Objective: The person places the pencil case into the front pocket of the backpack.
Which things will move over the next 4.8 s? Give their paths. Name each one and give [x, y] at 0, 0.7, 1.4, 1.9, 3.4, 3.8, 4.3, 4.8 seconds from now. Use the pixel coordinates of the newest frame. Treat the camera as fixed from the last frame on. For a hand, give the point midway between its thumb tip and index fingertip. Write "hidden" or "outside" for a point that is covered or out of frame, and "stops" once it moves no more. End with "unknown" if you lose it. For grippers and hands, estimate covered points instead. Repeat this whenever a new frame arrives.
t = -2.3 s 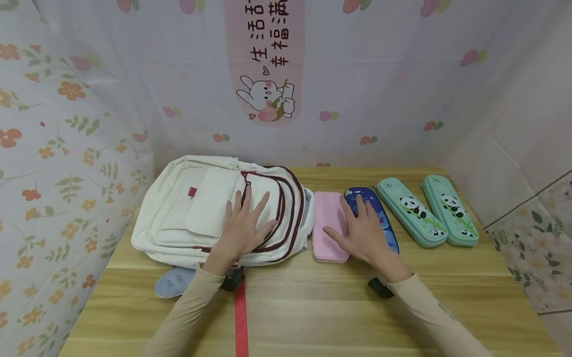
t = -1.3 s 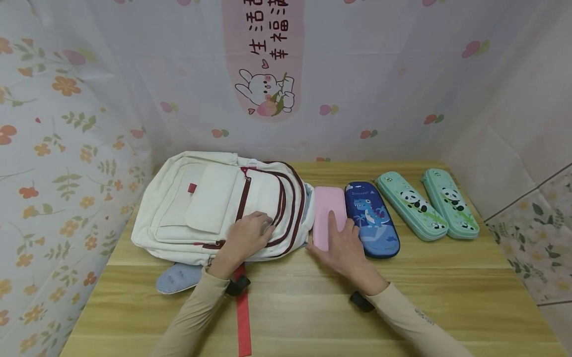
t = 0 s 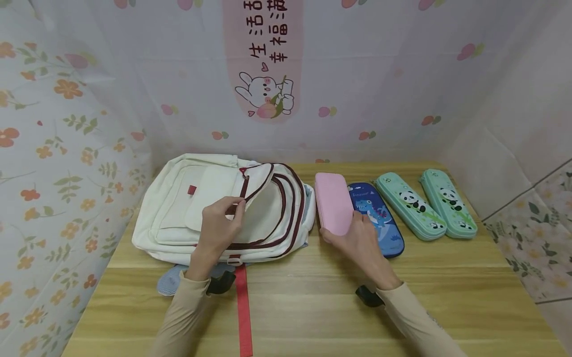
pink pencil case: [334, 205] [307, 190] [273, 199] [251, 215] [239, 222] [244, 222] stops
left hand: [246, 203] [212, 197] [198, 197] [200, 198] [201, 200] [207, 202] [209, 202] [213, 202]
right hand: [342, 221] [320, 208] [292, 208] [274, 217] [257, 216] [292, 207] [348, 207] [381, 231]

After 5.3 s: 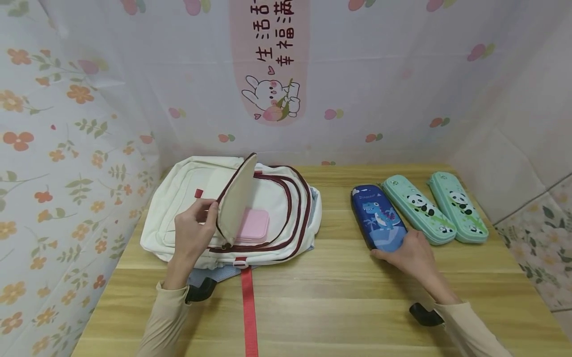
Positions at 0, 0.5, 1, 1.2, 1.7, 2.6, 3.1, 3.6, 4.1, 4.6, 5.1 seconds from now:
blue dinosaur pencil case: [379, 218] [374, 205] [324, 194] [304, 198] [285, 192] [267, 191] stops
left hand: [219, 204] [219, 205] [222, 205] [223, 205] [223, 206] [226, 205] [231, 205] stops
right hand: [394, 244] [393, 224] [348, 208] [329, 207] [311, 192] [288, 189] [278, 193] [277, 189] [328, 185] [399, 198] [434, 226]

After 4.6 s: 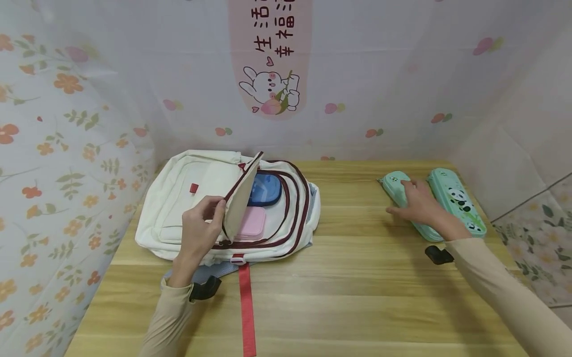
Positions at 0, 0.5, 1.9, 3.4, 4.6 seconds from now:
green panda pencil case: [415, 205] [414, 202] [312, 205] [261, 210] [259, 212]
right hand: [400, 196] [434, 224] [342, 213] [287, 210] [315, 194]

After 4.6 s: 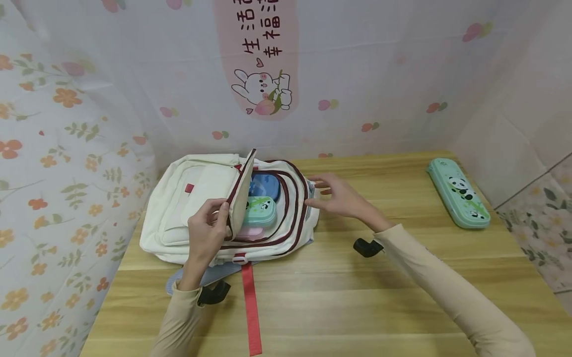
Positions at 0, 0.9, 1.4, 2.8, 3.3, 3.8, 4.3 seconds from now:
green panda pencil case: [459, 192] [459, 192] [456, 188] [324, 178] [290, 183] [279, 178] [271, 180]
right hand: [311, 191] [431, 187] [470, 209] [354, 187] [322, 183] [317, 175] [305, 177]

